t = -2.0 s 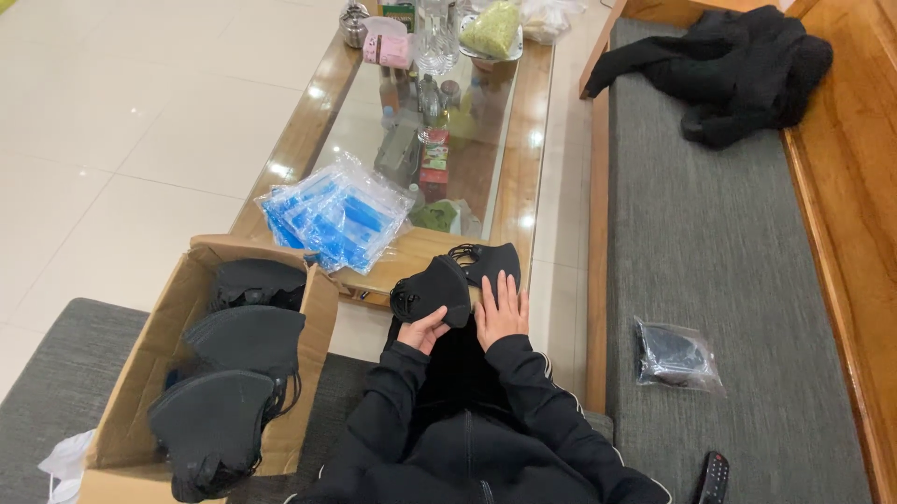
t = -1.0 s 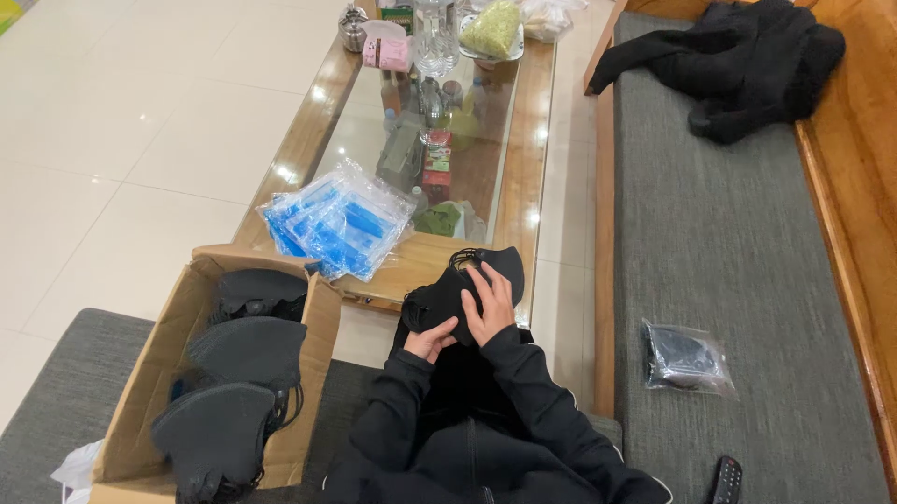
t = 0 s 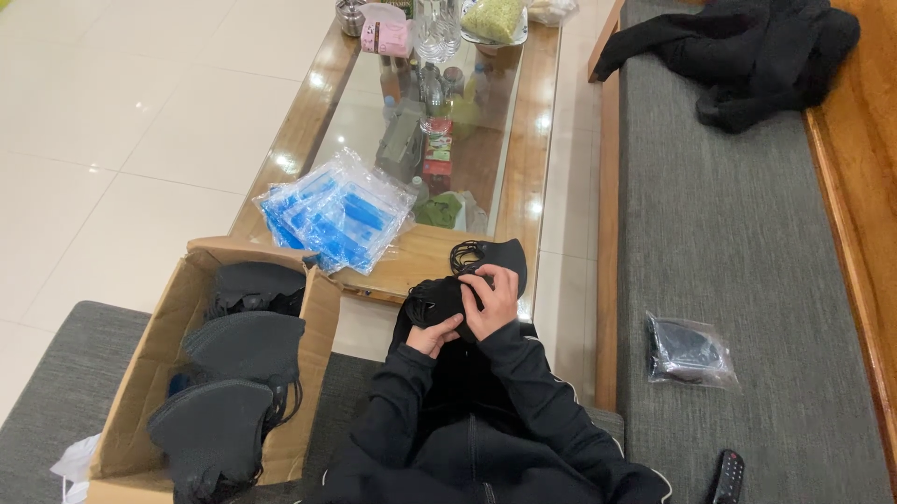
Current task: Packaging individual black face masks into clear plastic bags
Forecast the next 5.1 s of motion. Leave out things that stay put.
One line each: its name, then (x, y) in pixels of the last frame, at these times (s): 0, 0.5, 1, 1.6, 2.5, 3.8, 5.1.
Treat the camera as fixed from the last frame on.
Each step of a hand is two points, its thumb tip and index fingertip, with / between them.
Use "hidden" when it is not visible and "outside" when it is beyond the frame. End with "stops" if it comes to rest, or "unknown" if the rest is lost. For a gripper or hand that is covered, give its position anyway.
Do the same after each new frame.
stack of black face masks: (437, 302) (435, 288) (423, 286) (429, 283) (431, 287) (440, 293) (435, 294)
black face mask: hidden (434, 288) (476, 267) (495, 261) stops
left hand: (462, 315)/(448, 296) (453, 303)/(443, 288) (436, 299)/(441, 295) (437, 295)/(437, 293) (445, 299)/(442, 291) (458, 306)/(452, 308) (459, 300)/(451, 303)
right hand: (464, 282)/(462, 278) (461, 302)/(460, 295) (490, 281)/(494, 275) (513, 278)/(527, 266) (479, 282)/(484, 257) (463, 285)/(474, 250) (457, 294)/(459, 289)

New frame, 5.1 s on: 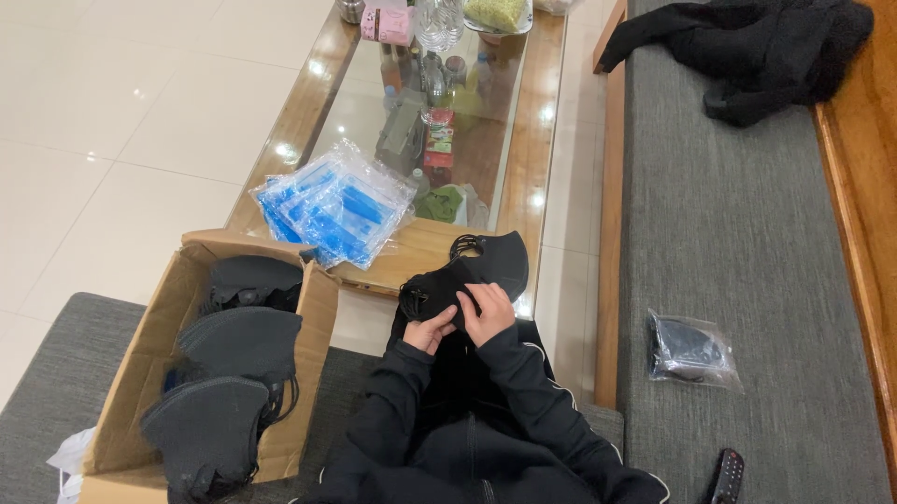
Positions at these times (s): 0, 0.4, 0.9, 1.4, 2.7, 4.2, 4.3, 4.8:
black face mask: hidden (436, 283) (439, 280) (482, 255) (498, 254) stops
left hand: (460, 297)/(452, 300) (455, 295)/(448, 298) (452, 296)/(447, 288) (443, 296)/(444, 293) (450, 293)/(446, 294) (470, 305)/(455, 320) (470, 306)/(451, 322) (458, 299)/(451, 296)
right hand: (458, 292)/(460, 286) (460, 297)/(462, 288) (473, 290)/(470, 289) (503, 273)/(506, 268) (509, 272)/(516, 258) (470, 277)/(471, 266) (467, 278)/(470, 277) (461, 296)/(463, 285)

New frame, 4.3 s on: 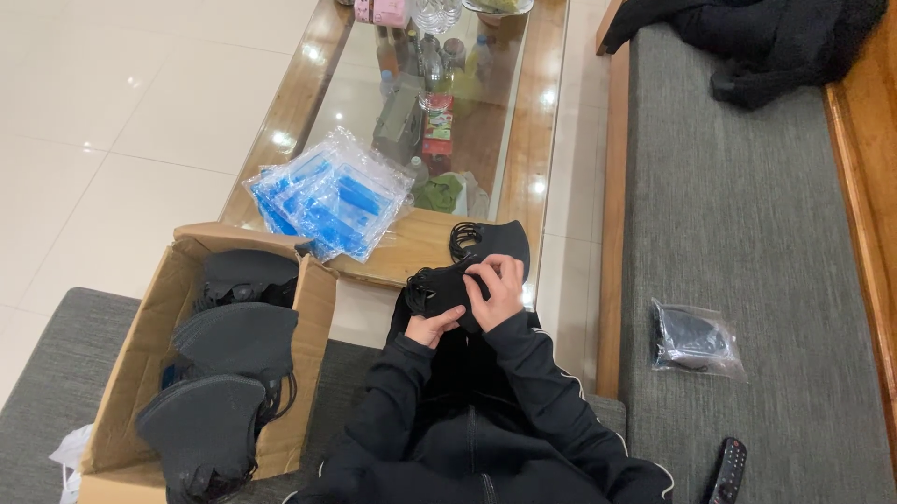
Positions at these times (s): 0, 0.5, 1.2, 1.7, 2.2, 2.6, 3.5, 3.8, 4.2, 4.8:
stack of black face masks: (440, 291) (434, 279) (433, 280) (424, 275) (429, 275) (433, 279) (442, 281) (441, 283) (442, 284) (444, 293)
black face mask: hidden (434, 279) (438, 274) (480, 244) (500, 249) stops
left hand: (467, 302)/(449, 318) (456, 294)/(448, 291) (454, 296)/(449, 294) (438, 290)/(440, 283) (441, 294)/(441, 287) (447, 292)/(444, 291) (456, 290)/(448, 302) (458, 293)/(447, 306) (458, 298)/(455, 296) (471, 308)/(456, 293)
right hand: (464, 274)/(467, 273) (458, 292)/(460, 280) (472, 291)/(455, 287) (496, 270)/(501, 265) (516, 267)/(524, 259) (514, 268)/(523, 253) (499, 269)/(505, 254) (462, 288)/(479, 257) (466, 290)/(481, 258) (473, 275)/(472, 258)

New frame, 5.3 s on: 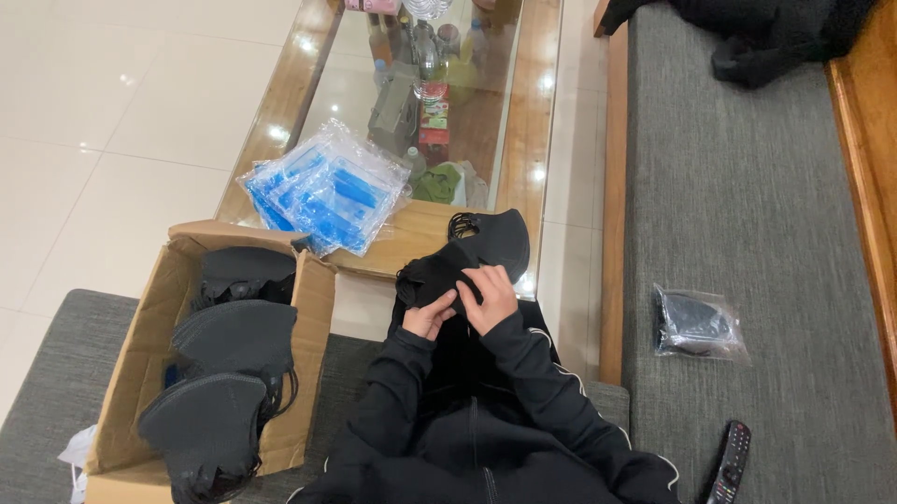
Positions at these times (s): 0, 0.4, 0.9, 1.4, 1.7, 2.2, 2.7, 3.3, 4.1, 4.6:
stack of black face masks: (436, 279) (432, 273) (429, 275) (420, 266) (421, 266) (425, 266) (428, 267) (434, 271) (437, 279) (437, 291)
black face mask: (437, 276) (432, 271) (436, 265) (489, 232) (492, 235) stops
left hand: (458, 287)/(449, 280) (452, 285)/(445, 284) (446, 286)/(440, 275) (432, 281)/(435, 276) (435, 285)/(436, 276) (439, 285)/(436, 275) (442, 284)/(436, 273) (450, 287)/(444, 280) (455, 295)/(441, 278) (456, 304)/(435, 289)
right hand: (457, 280)/(460, 272) (460, 285)/(460, 276) (474, 268)/(474, 260) (506, 253)/(510, 249) (513, 252)/(518, 244) (515, 252)/(525, 239) (514, 252)/(526, 236) (500, 258)/(511, 242) (459, 294)/(478, 258) (461, 305)/(472, 267)

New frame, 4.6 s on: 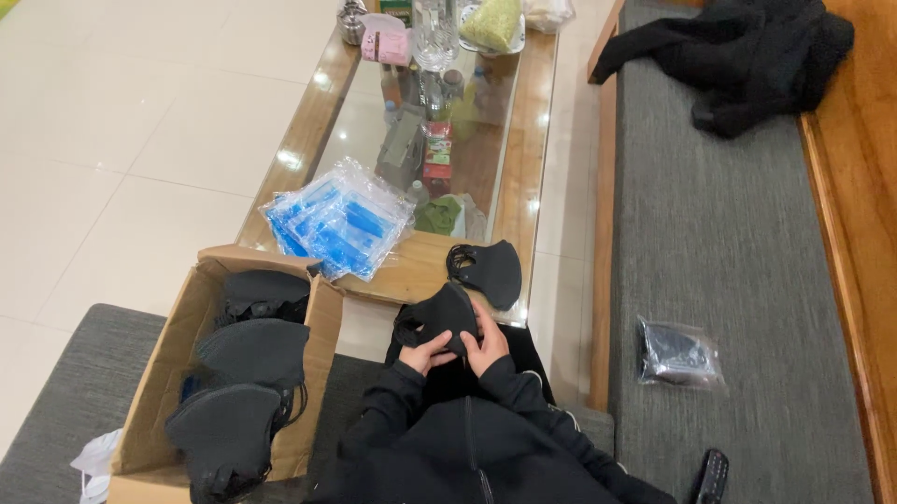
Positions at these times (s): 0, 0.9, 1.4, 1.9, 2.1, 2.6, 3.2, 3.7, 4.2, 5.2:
stack of black face masks: (439, 318) (459, 306) (468, 314) (448, 327) (438, 318) (439, 318) (417, 322) (423, 317) (431, 317) (447, 308)
black face mask: hidden hidden hidden hidden (438, 318) (434, 321) (481, 270) (498, 274) (497, 271) (503, 261)
left hand: (455, 331)/(437, 316) (483, 322)/(466, 310) (489, 332)/(476, 320) (473, 344)/(454, 323) (465, 336)/(444, 320) (465, 337)/(450, 325) (437, 330)/(429, 334) (444, 324)/(433, 329) (454, 328)/(432, 320) (462, 321)/(456, 307)
right hand: (460, 331)/(471, 297) (481, 282)/(474, 258) (493, 282)/(487, 277) (479, 313)/(481, 300) (477, 330)/(478, 319) (472, 334)/(473, 325) (498, 293)/(501, 292) (510, 292)/(525, 281) (509, 292)/(519, 273) (477, 299)/(484, 271)

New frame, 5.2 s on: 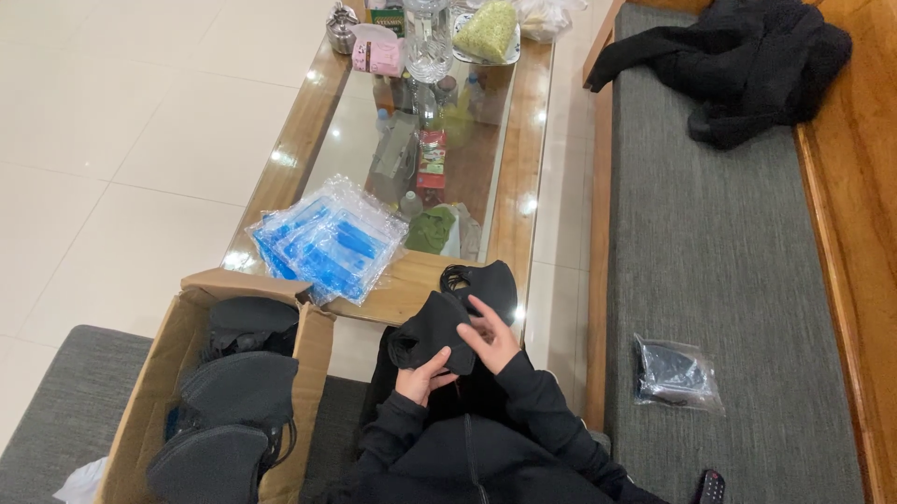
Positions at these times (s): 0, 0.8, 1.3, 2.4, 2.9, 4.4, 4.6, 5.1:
stack of black face masks: (433, 335) (443, 353) (442, 355) (422, 335) (414, 339) (435, 340) (438, 344) (444, 349)
black face mask: hidden hidden hidden (423, 342) (486, 286) stops
left hand: (448, 350)/(442, 332) (465, 365)/(448, 347) (464, 367)/(448, 350) (444, 348)/(428, 340) (436, 347)/(419, 340) (458, 359)/(439, 344) (463, 361)/(443, 344) (465, 364)/(446, 347)
right hand: (463, 327)/(471, 297) (465, 326)/(467, 302) (465, 327)/(464, 318) (462, 336)/(456, 329) (502, 304)/(505, 300) (486, 315)/(486, 305) (462, 332)/(467, 311) (465, 332)/(471, 301)

